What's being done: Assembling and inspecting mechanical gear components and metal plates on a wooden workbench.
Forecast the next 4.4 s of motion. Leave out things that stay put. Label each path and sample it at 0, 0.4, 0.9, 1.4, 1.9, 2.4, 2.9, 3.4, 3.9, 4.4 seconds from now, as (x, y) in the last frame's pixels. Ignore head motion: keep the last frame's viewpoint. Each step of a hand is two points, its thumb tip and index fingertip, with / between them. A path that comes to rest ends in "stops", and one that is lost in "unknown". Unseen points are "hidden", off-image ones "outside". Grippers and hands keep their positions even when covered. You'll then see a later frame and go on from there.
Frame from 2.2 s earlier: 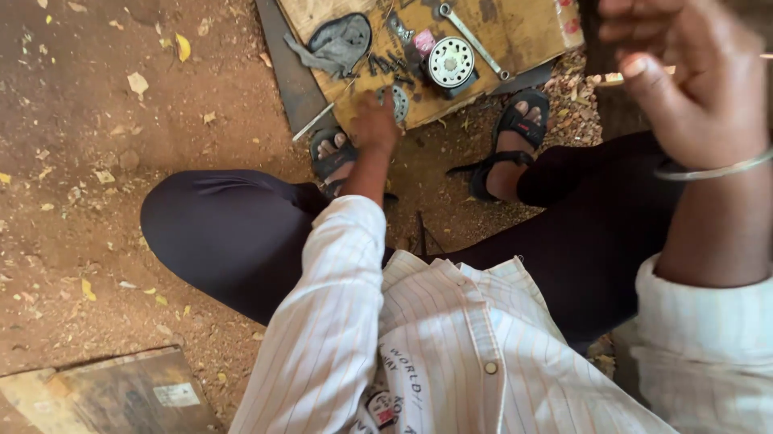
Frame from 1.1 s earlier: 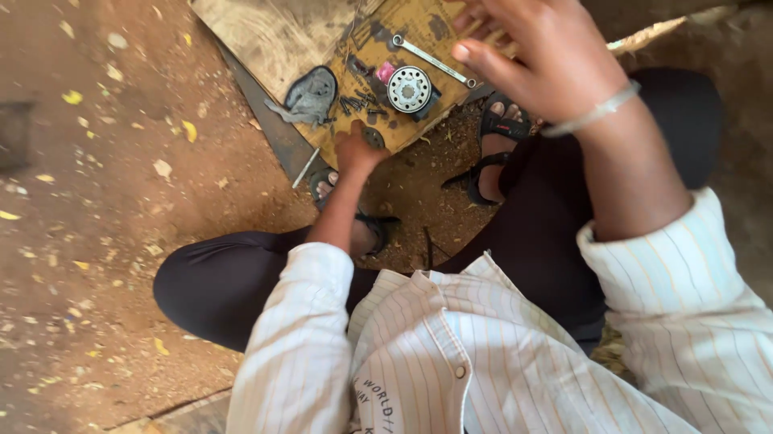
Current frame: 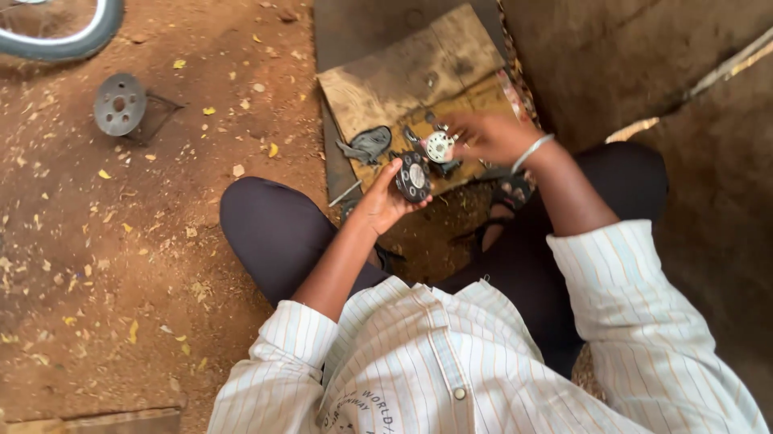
perforated metal disc with large centre hole: (413, 176) (406, 182) (400, 168) (389, 129) (409, 101) (395, 89) (452, 55) (443, 66) (438, 54) (524, 40)
left hand: (396, 160)/(418, 164) (392, 151)/(421, 158) (402, 134)/(423, 154) (387, 109)/(397, 115) (367, 139)/(362, 122) (365, 151)/(359, 132) (372, 155)/(364, 131) (369, 161)/(364, 136) (373, 168)/(368, 148) (415, 181)/(417, 138)
right hand: (447, 155)/(440, 118) (422, 216)/(398, 142) (418, 197)/(407, 127) (456, 154)/(418, 123) (508, 135)/(426, 115) (488, 118)/(430, 88) (512, 62)/(489, 55) (539, 91)/(467, 57) (536, 89)/(463, 55) (599, 80)/(556, 40)

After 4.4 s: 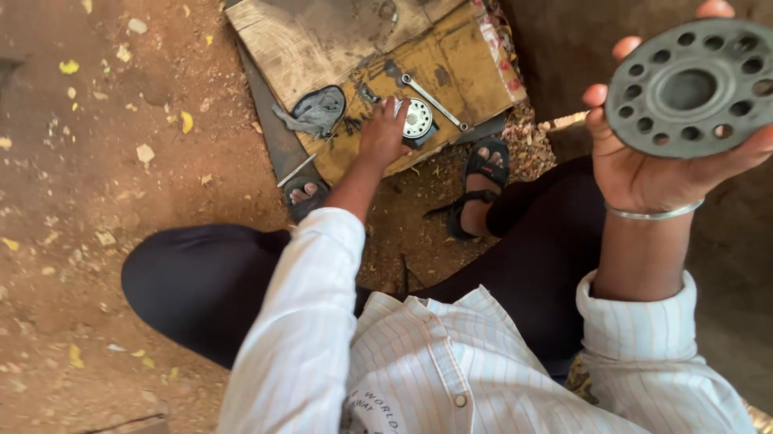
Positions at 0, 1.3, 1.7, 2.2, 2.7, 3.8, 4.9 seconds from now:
perforated metal disc with large centre hole: (692, 88) (652, 134) (653, 122) (640, 133) (675, 97) (683, 61) (453, 187)
left hand: (409, 155)/(405, 100) (412, 149)/(408, 103) (411, 149)/(406, 101) (411, 152)/(405, 105) (413, 151)/(409, 103) (352, 150)/(339, 119) (438, 241)/(413, 128)
right hand: outside/(694, 42) (772, 165)/(630, 53) (772, 151)/(624, 49) (758, 156)/(614, 55) outside/(670, 31) outside/(682, 8) (491, 219)/(441, 128)

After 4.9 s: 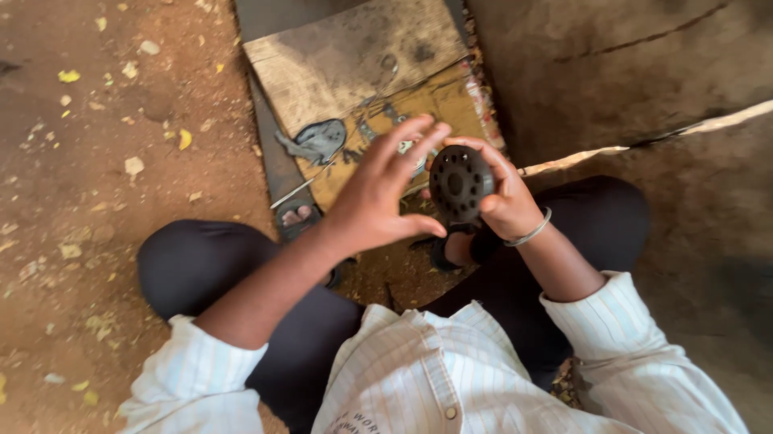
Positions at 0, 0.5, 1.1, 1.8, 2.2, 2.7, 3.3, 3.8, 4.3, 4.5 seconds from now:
perforated metal disc with large centre hole: (460, 184) (442, 189) (441, 193) (451, 204) (456, 208) (457, 206) (455, 209) (457, 208) (458, 212) (460, 216)
left hand: (444, 230)/(440, 128) (445, 232)/(442, 148) (436, 232)/(442, 159) (459, 244)/(448, 160) (465, 253)/(453, 164) (464, 248)/(448, 163) (463, 249)/(445, 165) (466, 254)/(451, 159) (462, 258)/(455, 163) (467, 268)/(458, 169)
right hand: (495, 203)/(450, 143) (446, 215)/(443, 150) (436, 228)/(444, 161) (493, 217)/(444, 162) (507, 219)/(443, 174) (514, 210)/(446, 176) (514, 209)/(440, 180) (513, 207)/(440, 177) (515, 209)/(440, 178) (520, 210)/(439, 180)

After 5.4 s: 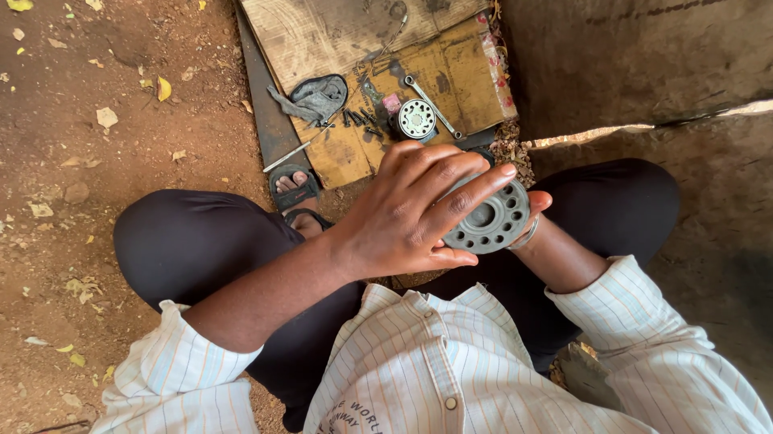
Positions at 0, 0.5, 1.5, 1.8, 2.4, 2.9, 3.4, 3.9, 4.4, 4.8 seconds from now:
perforated metal disc with large centre hole: (483, 212) (481, 218) (466, 195) (466, 200) (440, 169) (400, 166) (393, 173) (392, 172) (302, 107) (318, 122)
grey metal disc with solid centre and rim holes: hidden hidden hidden hidden (493, 172) (493, 170) (496, 173) (499, 173) (615, 106) (577, 130)
left hand: (475, 275)/(505, 176) (472, 283)/(500, 186) (470, 247)/(494, 157) (471, 249)/(494, 161) (451, 222)/(448, 110) (349, 127)/(433, 137) (340, 123)/(430, 153) (341, 116)/(426, 157) (220, 90)/(321, 74) (251, 102)/(341, 99)
right hand: (544, 199)/(445, 168) (544, 200)/(443, 170) (531, 192)/(445, 159) (531, 190)/(443, 164) (556, 166)/(465, 141) (565, 163)/(456, 142) (570, 166)/(459, 144) (571, 165)/(463, 146) (683, 138)/(593, 97) (661, 131)/(553, 112)

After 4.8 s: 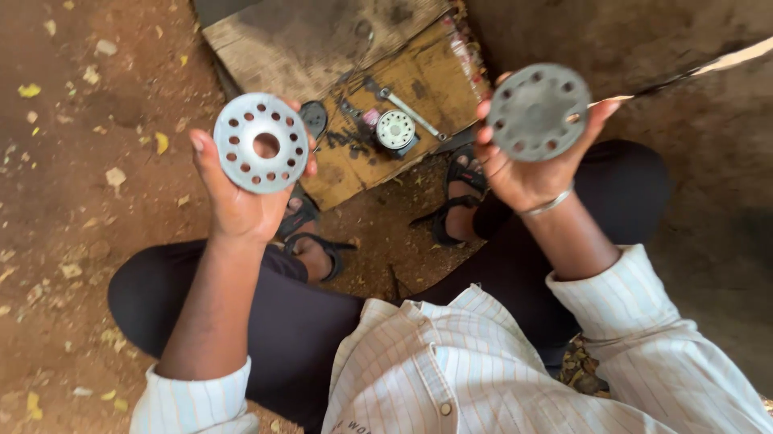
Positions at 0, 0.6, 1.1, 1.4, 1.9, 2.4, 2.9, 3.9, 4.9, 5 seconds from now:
perforated metal disc with large centre hole: (262, 143) (300, 117) (332, 151) (339, 152) (343, 162) (281, 113) (260, 129) hidden (398, 164) (399, 169)
grey metal disc with solid centre and rim holes: (539, 112) (550, 94) (541, 101) (539, 101) (535, 105) (485, 118) (416, 157) (355, 167) (332, 185) (332, 185)
left hand: (184, 136)/(286, 116) (313, 151)/(302, 98) (364, 184)/(326, 103) (368, 185)/(337, 104) (369, 195)/(350, 122) (297, 135)/(281, 76) (240, 100)/(273, 105) (271, 79)/(283, 59) (397, 157)/(404, 124) (390, 161)/(403, 129)
right hand: (627, 102)/(511, 97) (632, 91)/(523, 85) (622, 94)/(514, 96) (619, 100)/(512, 98) (614, 103)/(508, 101) (514, 103)/(475, 102) (415, 154)/(416, 139) (355, 176)/(367, 154) (398, 221)/(407, 127) (397, 219)/(406, 128)

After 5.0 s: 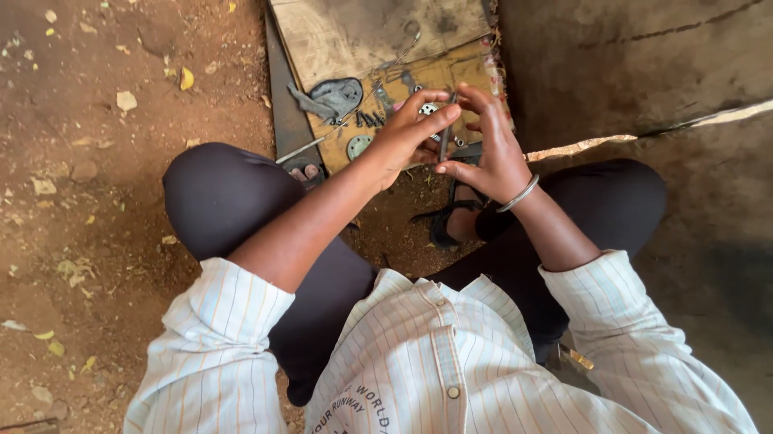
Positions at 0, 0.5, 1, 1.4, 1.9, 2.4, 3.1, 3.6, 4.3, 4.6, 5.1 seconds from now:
perforated metal disc with large centre hole: (447, 125) (452, 119) (482, 94) (438, 127) (430, 126) (430, 122) (423, 112) hidden hidden hidden hidden
left hand: (451, 108)/(449, 99) (434, 89)/(440, 86) (379, 78)/(356, 55) (407, 108)/(379, 77) (407, 116)/(379, 82) (408, 120)/(385, 87) (411, 124)/(384, 88) (411, 114)/(384, 97) (404, 71)/(395, 58) (421, 72)/(396, 53) (434, 59)/(416, 50)
right hand: (433, 171)/(466, 86) (444, 151)/(468, 76) (474, 121)/(487, 57) (435, 150)/(443, 99) (425, 146)/(438, 99) (424, 142)/(437, 98) (424, 141)/(422, 99) (418, 136)/(417, 106) (379, 45)/(390, 46) (366, 52)/(374, 67) (379, 56)/(387, 71)

